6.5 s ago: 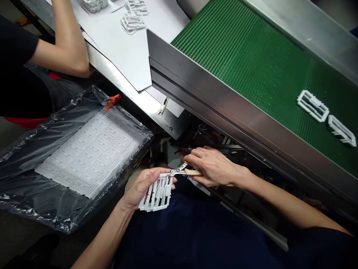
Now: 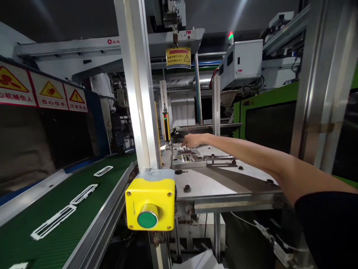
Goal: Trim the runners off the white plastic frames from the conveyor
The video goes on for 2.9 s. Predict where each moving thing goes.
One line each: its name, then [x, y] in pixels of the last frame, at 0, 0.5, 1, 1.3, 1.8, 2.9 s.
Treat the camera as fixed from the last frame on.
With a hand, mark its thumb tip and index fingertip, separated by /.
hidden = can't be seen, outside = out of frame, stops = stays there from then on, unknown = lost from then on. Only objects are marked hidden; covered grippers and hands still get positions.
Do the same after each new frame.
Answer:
right hand: [186, 145]/[182, 145] outside/[141, 257] unknown

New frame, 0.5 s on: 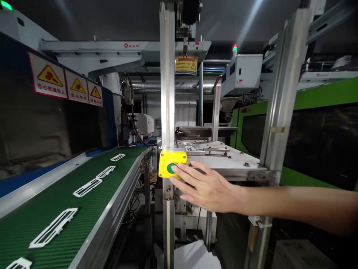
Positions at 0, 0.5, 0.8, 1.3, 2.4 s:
right hand: [184, 200]/[171, 184] outside unknown

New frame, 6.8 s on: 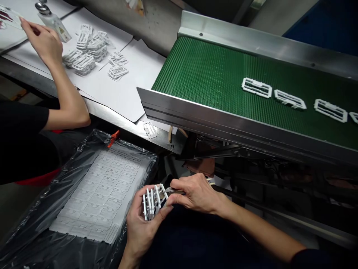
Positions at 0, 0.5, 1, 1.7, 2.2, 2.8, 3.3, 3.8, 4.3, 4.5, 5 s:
stack of white plastic frames: [155, 201] [159, 198] [162, 198] [162, 198] [163, 196] [168, 195] stops
slim trimming knife: [187, 187] [188, 186] [187, 188] [189, 186] [185, 186] [189, 184] [192, 186] stops
left hand: [169, 203]/[153, 189] [171, 199]/[157, 186] [171, 201]/[160, 185] [172, 200]/[162, 185] [172, 200]/[162, 184] [176, 198]/[167, 182] [177, 198]/[167, 183] stops
right hand: [167, 202]/[178, 195] [172, 198]/[180, 192] [168, 206]/[178, 192] [168, 207]/[181, 192] [170, 207]/[164, 178] [178, 181]/[179, 187] [176, 202]/[181, 189] [176, 202]/[181, 186] [175, 202]/[183, 187] [175, 203]/[184, 189] [174, 201]/[183, 188]

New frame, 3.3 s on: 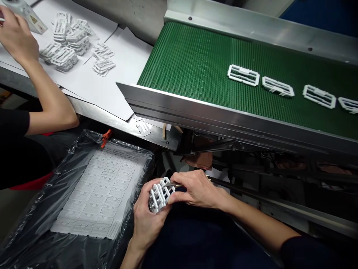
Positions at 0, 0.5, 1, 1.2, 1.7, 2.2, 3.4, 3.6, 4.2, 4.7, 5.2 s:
stack of white plastic frames: [161, 194] [162, 193] [161, 194] [161, 195] [162, 193] [169, 203] [183, 213] [185, 215] [186, 216] [185, 214] [184, 214]
slim trimming knife: [185, 184] [186, 182] [187, 182] [188, 183] [187, 183] [187, 189] [209, 211] [210, 213] stops
left hand: [171, 197]/[160, 182] [172, 196]/[161, 181] [173, 196]/[161, 182] [173, 196]/[161, 182] [173, 195]/[161, 181] [182, 210]/[172, 189] [193, 214]/[186, 200] [194, 214]/[188, 202] [195, 217]/[189, 203] [193, 214]/[188, 201] [193, 214]/[188, 201]
right hand: [168, 201]/[174, 187] [168, 202]/[175, 184] [167, 202]/[176, 185] [167, 203]/[178, 187] [166, 201]/[176, 186] [173, 209]/[170, 190] [207, 214]/[197, 208] [207, 217]/[196, 211] [208, 221]/[198, 218] [206, 216]/[198, 216] [205, 218]/[196, 217]

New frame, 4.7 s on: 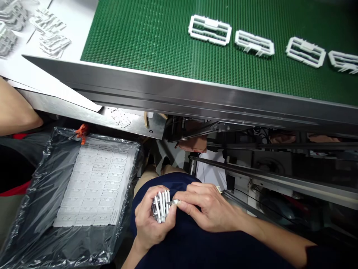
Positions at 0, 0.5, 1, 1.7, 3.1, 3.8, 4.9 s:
stack of white plastic frames: [161, 205] [160, 205] [160, 205] [160, 201] [163, 203] [161, 202] [165, 194]
slim trimming knife: [191, 198] [190, 200] [190, 198] [185, 192] [191, 195] [190, 194] [185, 184]
left hand: [171, 203]/[164, 192] [171, 203]/[165, 192] [170, 203]/[163, 192] [172, 201]/[164, 187] [172, 201]/[167, 189] [171, 201]/[165, 187] [175, 194]/[169, 183]
right hand: [181, 206]/[176, 204] [180, 207]/[175, 206] [179, 205]/[172, 202] [181, 192]/[180, 194] [182, 198]/[184, 200] [181, 197]/[186, 200] [174, 195]/[168, 180]

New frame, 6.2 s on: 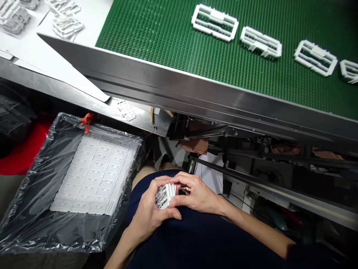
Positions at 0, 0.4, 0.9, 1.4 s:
slim trimming knife: [186, 189] [189, 188] [188, 190] [192, 197]
left hand: [180, 214]/[170, 184] [180, 198]/[173, 183] [180, 200]/[172, 189] [179, 197]/[177, 190]
right hand: [169, 207]/[167, 187] [186, 187]/[184, 190] [174, 198]/[174, 185] [185, 197]/[185, 199]

